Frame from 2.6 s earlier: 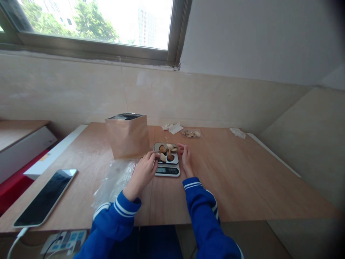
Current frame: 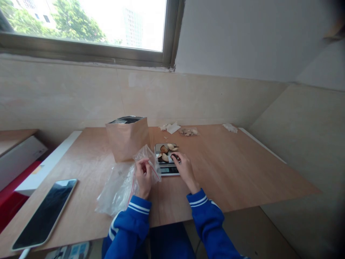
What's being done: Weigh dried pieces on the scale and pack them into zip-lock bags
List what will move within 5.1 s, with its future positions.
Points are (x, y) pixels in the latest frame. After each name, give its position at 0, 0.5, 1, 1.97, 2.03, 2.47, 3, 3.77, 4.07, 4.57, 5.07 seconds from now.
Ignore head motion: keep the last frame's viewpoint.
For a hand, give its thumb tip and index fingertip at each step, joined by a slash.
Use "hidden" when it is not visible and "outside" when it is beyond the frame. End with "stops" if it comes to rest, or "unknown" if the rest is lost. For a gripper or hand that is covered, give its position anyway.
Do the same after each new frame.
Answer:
clear zip-lock bag: (148, 163) (148, 166) (148, 165) (147, 166) (147, 165) (149, 169) (153, 173) (149, 172) stops
dark round dried piece: (174, 157) (158, 160) hidden hidden hidden hidden hidden hidden hidden hidden hidden
pale and dark dried pieces: (164, 157) (163, 156) (162, 155) (152, 157) (151, 158) hidden hidden (152, 175) (153, 174) (150, 176) (150, 175)
pale dried slices: (172, 147) (172, 147) (172, 147) (172, 147) (172, 147) (172, 147) (172, 147) (171, 143) (151, 159) (142, 168) (142, 167)
right hand: (172, 156)/(170, 155) (156, 160)/(157, 158) (164, 155)/(162, 153) (150, 159)/(148, 150) (149, 159)/(147, 150) (147, 164)/(143, 165) (146, 165)/(144, 169) (170, 145)/(170, 142) (150, 157)/(149, 156) (162, 152)/(159, 148) (162, 151)/(162, 147)

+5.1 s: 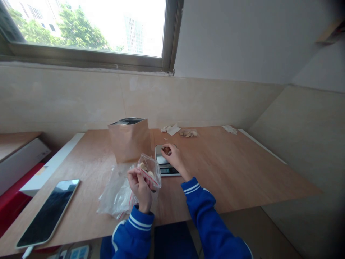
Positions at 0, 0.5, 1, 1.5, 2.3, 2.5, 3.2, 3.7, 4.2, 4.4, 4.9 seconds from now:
clear zip-lock bag: (149, 171) (151, 173) (154, 179) (156, 179) (155, 169) (157, 171) (164, 176) (165, 177) (169, 178) (169, 180) (167, 181)
brown round dried piece: (167, 150) (156, 166) hidden hidden hidden hidden (166, 177) (166, 175) (170, 178) (173, 180) (169, 178)
left hand: (141, 168)/(139, 175) (144, 168)/(143, 173) (148, 167)/(147, 171) (151, 166)/(151, 171) (150, 170)/(149, 174) (151, 170)/(151, 167) (152, 165)/(155, 169) (152, 168)/(154, 173) (161, 176)/(158, 173) (162, 177)/(160, 175) (155, 171)/(154, 174)
right hand: (162, 151)/(162, 148) (151, 169)/(149, 170) (157, 183)/(155, 182) (158, 179)/(155, 177) (160, 183)/(159, 158) (165, 170)/(159, 165) (177, 168)/(167, 167) (178, 167)/(176, 170) (187, 164)/(178, 168) (189, 164)/(181, 169) (184, 167)/(180, 170)

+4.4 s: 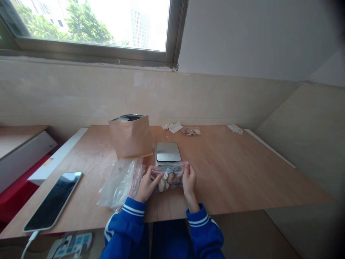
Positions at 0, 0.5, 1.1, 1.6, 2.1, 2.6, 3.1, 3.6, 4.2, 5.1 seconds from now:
brown round dried piece: (171, 178) (168, 175) (165, 175) (167, 176) (168, 174) (168, 175) (167, 175) (165, 175) (168, 177) (168, 174)
left hand: (161, 174)/(159, 172) (154, 168)/(154, 171) (147, 166)/(148, 168) (149, 167)/(149, 170) (152, 167)/(151, 169) (152, 168)/(151, 170) (150, 167)/(151, 169) (148, 166)/(150, 169) (153, 168)/(153, 170) (153, 167)/(152, 169)
right hand: (188, 162)/(180, 167) (184, 165)/(180, 168) (182, 166)/(177, 165) (182, 165)/(179, 165) (182, 165)/(179, 164) (180, 166)/(179, 165) (184, 166)/(178, 166) (182, 166)/(178, 168) stops

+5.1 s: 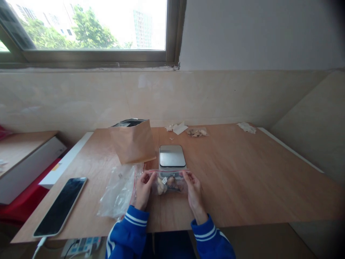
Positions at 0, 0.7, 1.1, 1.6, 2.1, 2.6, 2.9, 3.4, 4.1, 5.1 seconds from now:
clear zip-lock bag: (170, 182) (165, 187) (165, 186) (165, 189) (164, 189) (165, 191) (166, 191) (164, 193) (164, 195) (159, 194)
brown round dried piece: (171, 181) (170, 184) (172, 183) (170, 185) (169, 185) (169, 187) (170, 187) hidden hidden (166, 189)
left hand: (156, 173)/(155, 175) (158, 175)/(157, 176) (159, 175)/(159, 175) (160, 177)/(159, 175) (159, 177)/(158, 177) (162, 180)/(162, 180) (162, 179)/(161, 180) (166, 182)/(165, 181) (165, 181)/(163, 184) (141, 172)/(155, 175)
right hand: (184, 172)/(181, 173) (180, 173)/(178, 173) (181, 172)/(179, 173) (177, 175)/(174, 175) (176, 175)/(174, 175) (173, 179)/(173, 178) (173, 178)/(173, 179) (170, 180)/(170, 181) (169, 179)/(168, 180) (179, 177)/(174, 180)

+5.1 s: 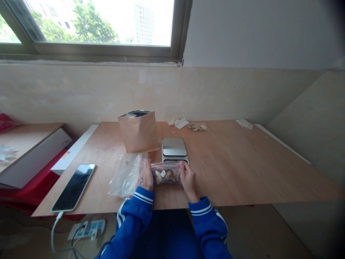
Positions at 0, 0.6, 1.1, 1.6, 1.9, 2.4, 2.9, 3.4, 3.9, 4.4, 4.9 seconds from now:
clear zip-lock bag: (166, 173) (209, 158) (209, 152) (206, 149) stops
brown kraft paper pouch: (139, 132) (139, 132) (139, 132) (139, 132) (139, 132) (140, 133) (142, 152) (145, 156) (146, 155) (146, 153) (146, 152)
brown round dried piece: (169, 174) (212, 158) hidden hidden hidden hidden hidden hidden hidden hidden hidden
left hand: (147, 158)/(159, 162) (148, 158)/(162, 170) (153, 159)/(164, 171) (157, 162)/(166, 174) (160, 166)/(164, 165) (129, 120)/(130, 115) (132, 157)/(128, 149) (134, 167)/(135, 162) (137, 167)/(139, 162) (136, 160)/(137, 157) (138, 157)/(138, 153)
right hand: (182, 163)/(176, 167) (230, 147)/(221, 155) (201, 164)/(208, 155) (204, 157)/(210, 148) (208, 165)/(212, 157) (208, 165)/(208, 159) (200, 170)/(194, 164) (145, 184)/(141, 184) (133, 155)/(129, 153) (145, 164)/(138, 158) (151, 166)/(141, 159)

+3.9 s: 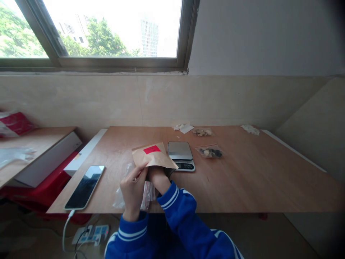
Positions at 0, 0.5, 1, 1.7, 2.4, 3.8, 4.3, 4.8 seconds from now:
brown kraft paper pouch: (153, 158) (153, 155) (153, 154) (154, 151) (152, 149) (153, 154) stops
handful of brown dried pieces: hidden hidden hidden (190, 156) (183, 149) (181, 151) stops
left hand: (146, 167)/(147, 163) (145, 161)/(145, 158) (147, 158)/(147, 154) (143, 146)/(143, 145) (141, 144)/(141, 143) (148, 164)/(149, 159) stops
right hand: (140, 157)/(137, 155) (152, 166)/(146, 160) (159, 167)/(150, 160) (194, 156)/(195, 150) (186, 147)/(186, 144) (152, 160)/(143, 155) (150, 158)/(144, 155) (146, 159)/(140, 155)

